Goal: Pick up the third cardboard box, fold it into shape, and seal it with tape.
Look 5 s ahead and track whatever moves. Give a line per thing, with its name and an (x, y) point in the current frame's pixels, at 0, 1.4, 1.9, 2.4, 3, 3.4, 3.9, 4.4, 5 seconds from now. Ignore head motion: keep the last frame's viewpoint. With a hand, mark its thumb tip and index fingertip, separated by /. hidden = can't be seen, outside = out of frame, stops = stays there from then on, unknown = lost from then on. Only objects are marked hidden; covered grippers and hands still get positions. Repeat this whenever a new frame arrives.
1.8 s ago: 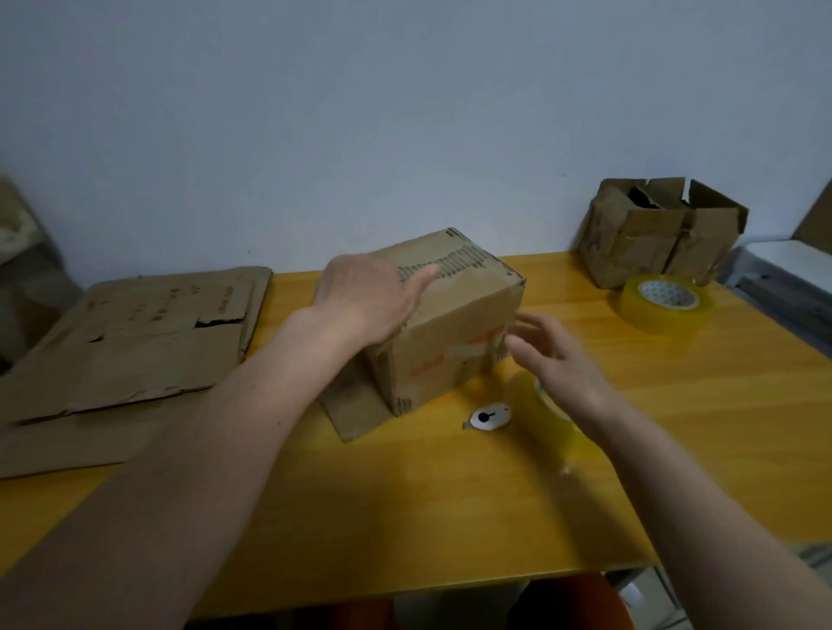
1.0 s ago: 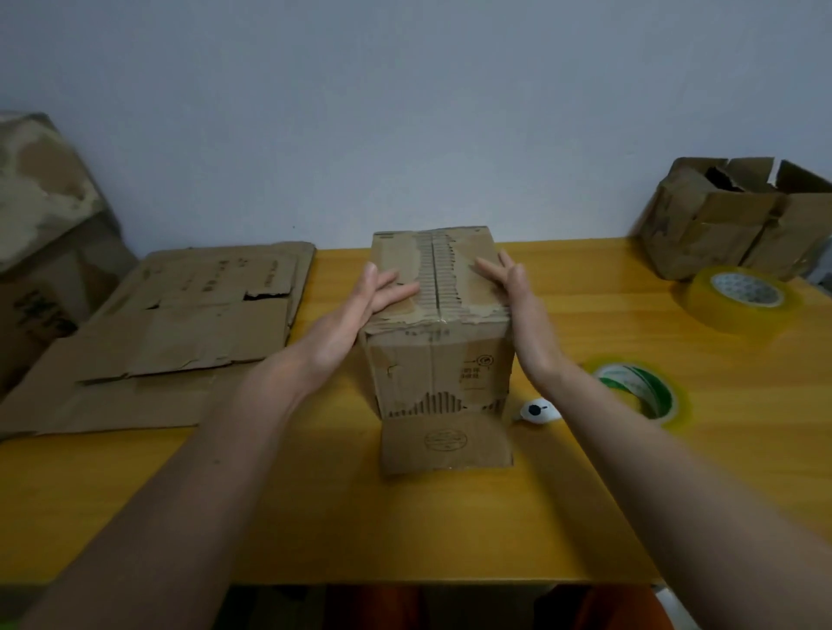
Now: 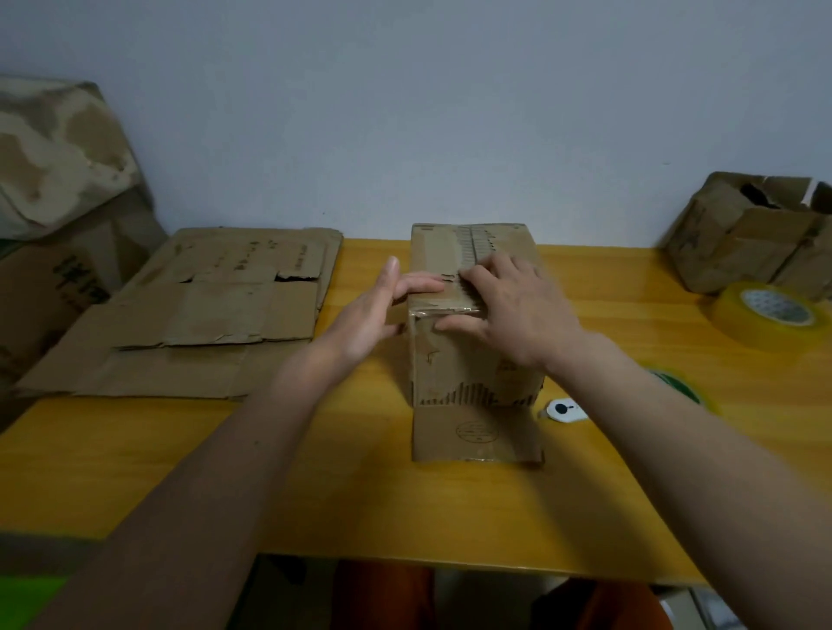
small cardboard box with red print: (476, 335) (466, 332) (482, 315) (482, 308) (466, 307) (474, 310) (459, 313) (441, 307) (470, 314)
small white box cutter: (566, 410) (566, 410) (566, 410) (566, 410) (528, 400) (555, 402) (589, 404) stops
left hand: (393, 257)/(450, 287) (385, 276)/(424, 273) (464, 290)/(466, 269) (438, 290)/(443, 269) (551, 285)/(512, 254) (532, 299)/(535, 266) (441, 266)/(421, 269) (547, 302)/(486, 261) (463, 288)/(473, 279)
right hand: (434, 317)/(463, 273) (388, 320)/(417, 278) (513, 299)/(495, 259) (551, 254)/(513, 262) (524, 415)/(515, 388) (589, 411)/(577, 417) (553, 295)/(540, 289) (555, 376)/(531, 373) (585, 398)/(574, 401)

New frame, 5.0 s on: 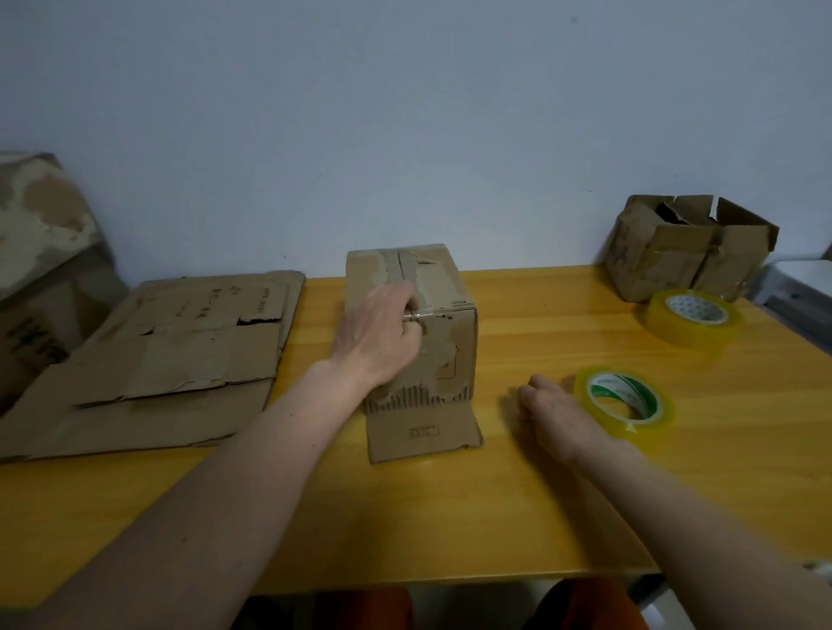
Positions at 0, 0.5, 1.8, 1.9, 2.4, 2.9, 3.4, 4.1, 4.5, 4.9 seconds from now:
yellow tape roll with green core: (623, 404) (610, 407) (611, 394) (606, 392) (583, 383) (586, 346) (568, 340) (543, 356) (556, 371) (555, 336)
left hand: (407, 317)/(416, 308) (433, 368)/(423, 300) (545, 399)/(565, 384) (550, 400)/(563, 385) (535, 361)/(540, 365) (497, 346)/(506, 349) (481, 352)/(489, 354) (398, 365)/(404, 364) (362, 350)/(364, 360) (337, 313)/(342, 325)
right hand: (532, 408)/(522, 412) (601, 394)/(589, 381) (605, 421)/(604, 387) (599, 419)/(599, 385) (573, 403)/(581, 367) (593, 350)/(627, 311) (566, 345)/(578, 318) (575, 356)/(574, 310) (587, 366)/(575, 320) (589, 335)/(567, 276)

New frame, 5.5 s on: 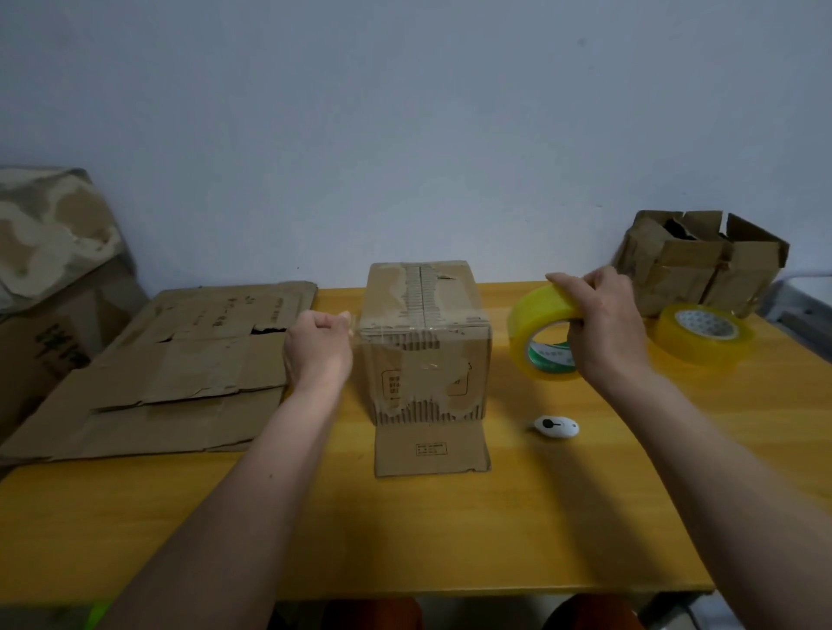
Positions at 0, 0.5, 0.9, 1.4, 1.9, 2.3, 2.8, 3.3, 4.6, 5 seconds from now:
small cardboard box with red print: (425, 355) (425, 355) (429, 349) (453, 331) (505, 338) (517, 339) stops
yellow tape roll with green core: (554, 333) (526, 350) (526, 359) (484, 391) (484, 391) (484, 391) (458, 399) (451, 424) (456, 430) (455, 431)
small white box cutter: (556, 426) (556, 426) (556, 426) (556, 426) (554, 435) (478, 301) (471, 311) (465, 312) (531, 430) (524, 432)
left hand: (337, 311)/(342, 324) (352, 324)/(356, 342) (348, 327)/(360, 309) (477, 337)/(431, 308) (465, 345)/(460, 302) (482, 350)/(474, 298) (483, 390)/(441, 374) (458, 374)/(446, 361) (455, 364)/(431, 343) (457, 368)/(450, 358)
right hand: (594, 318)/(559, 272) (565, 338)/(532, 299) (562, 349)/(533, 304) (506, 338)/(485, 357) (556, 449)/(561, 436) (474, 304)/(476, 312) (464, 310)/(470, 318) (462, 314)/(466, 320) (538, 428)/(543, 423) (455, 326)/(444, 302)

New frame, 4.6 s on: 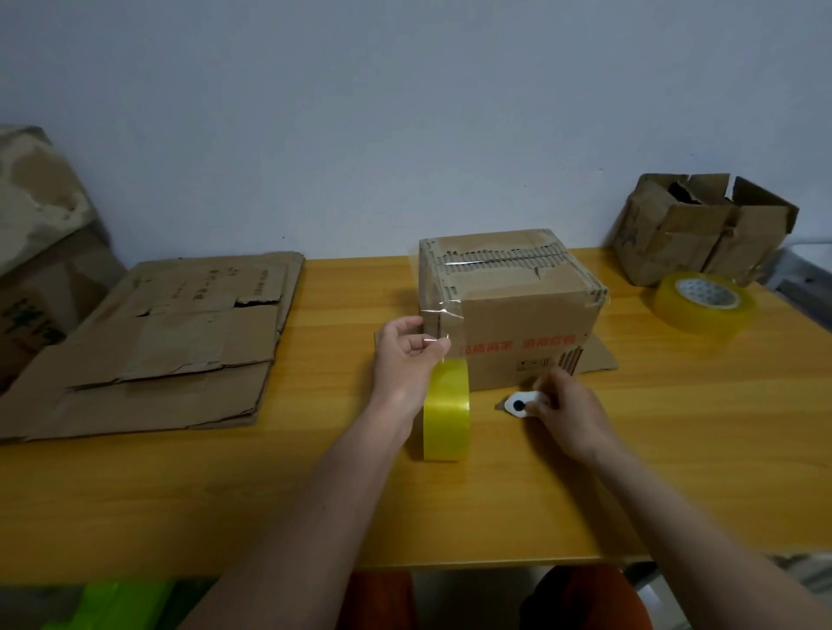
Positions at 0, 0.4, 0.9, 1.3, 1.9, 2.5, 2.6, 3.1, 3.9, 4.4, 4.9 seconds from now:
small cardboard box with red print: (511, 309) (511, 309) (508, 307) (509, 309) (509, 309) (509, 309) (512, 313) (492, 309) (364, 368) (395, 362) (400, 357)
yellow tape roll with green core: (446, 408) (445, 408) (445, 413) (446, 417) (452, 420) (517, 424) (558, 422) (622, 420) stops
left hand: (446, 337)/(421, 315) (449, 342)/(441, 331) (448, 354)/(444, 342) (441, 354)/(426, 331) (444, 360)/(442, 350) (409, 308)/(432, 309) (430, 275)/(444, 272) (493, 277)/(472, 270) (379, 283)/(390, 292) (367, 278)/(381, 301) (357, 286)/(392, 302)
right hand: (532, 402)/(537, 396) (446, 297)/(435, 272) (447, 297)/(433, 272) (447, 346)/(452, 362) (454, 351)/(455, 365) (492, 416)/(530, 421) (532, 417)/(561, 426) (538, 324)/(554, 295) (443, 259)/(416, 282) (507, 263)/(454, 274) (468, 286)/(423, 287)

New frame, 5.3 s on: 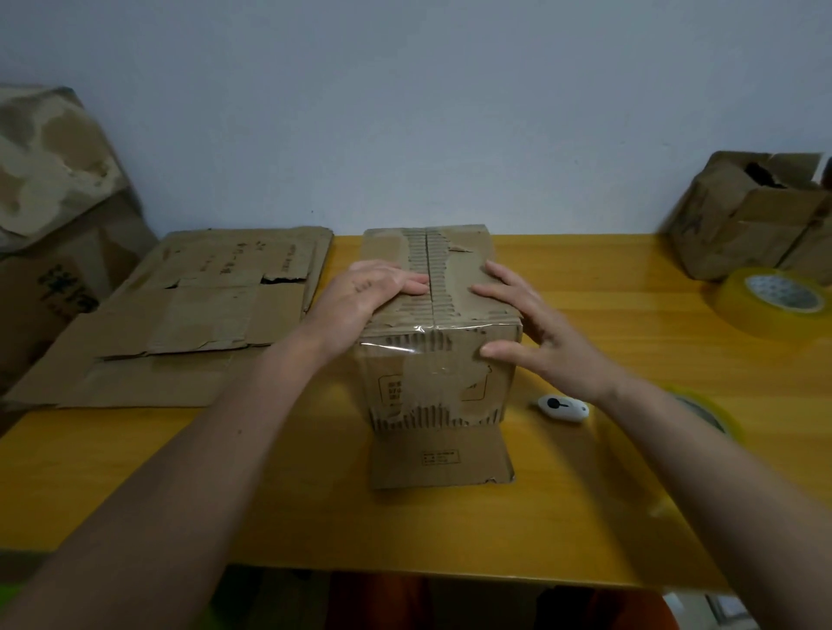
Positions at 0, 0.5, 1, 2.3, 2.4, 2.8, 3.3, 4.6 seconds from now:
small cardboard box with red print: (435, 348) (436, 348) (441, 347) (444, 342) (443, 341) (437, 337) (405, 323) (402, 311)
left hand: (403, 273)/(432, 286) (388, 261)/(429, 291) (332, 264)/(396, 303) (353, 285)/(386, 296) (356, 290)/(381, 293) (473, 295)/(417, 261) (409, 300)/(343, 252) (300, 277)/(285, 265)
right hand: (478, 355)/(468, 290) (428, 339)/(459, 280) (373, 348)/(436, 284) (457, 301)/(469, 287) (446, 322)/(471, 286) (517, 311)/(518, 292) (480, 360)/(463, 392) (500, 302)/(488, 294)

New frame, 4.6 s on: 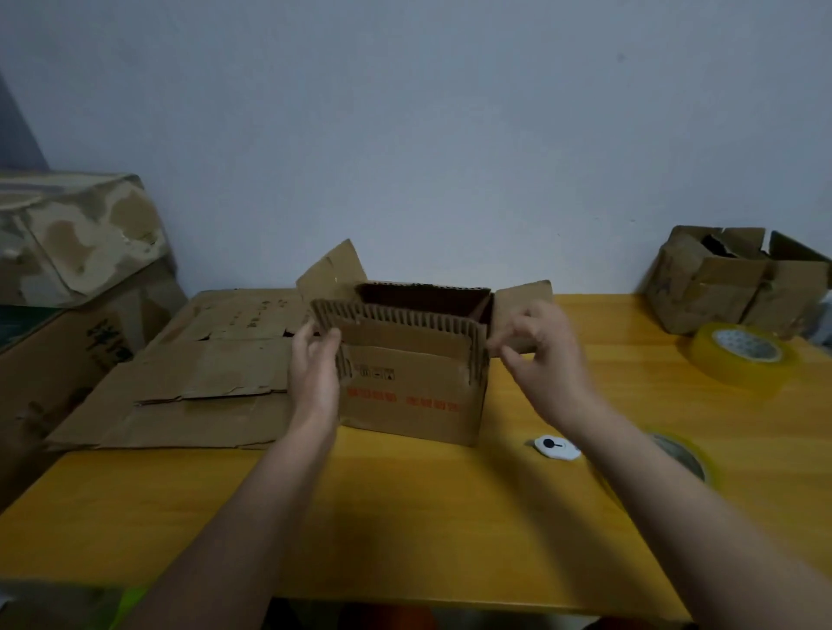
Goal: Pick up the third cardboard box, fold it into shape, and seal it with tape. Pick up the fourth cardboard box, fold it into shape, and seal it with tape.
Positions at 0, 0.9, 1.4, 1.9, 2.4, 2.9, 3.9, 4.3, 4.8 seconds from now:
small cardboard box with red print: (410, 361) (553, 328) (592, 300) (597, 295) (620, 277) stops
flattened cardboard box with black writing: (224, 348) (224, 348) (224, 348) (224, 348) (224, 348) (231, 348) (269, 343) (330, 348) (489, 328)
left hand: (331, 328)/(317, 319) (536, 310)/(510, 267) (589, 279)/(570, 236) (576, 294)/(569, 259) (381, 384)/(367, 353) (265, 434)/(246, 405) (265, 419)/(255, 400) (336, 367)/(348, 333) (495, 388)/(481, 331)
right hand: (497, 348)/(487, 341) (639, 300)/(650, 275) (682, 266)/(697, 259) (702, 280)/(699, 263) (482, 368)/(460, 346) (290, 405)/(292, 368) (377, 369)/(359, 358) (411, 369)/(404, 346) (490, 258)/(469, 286)

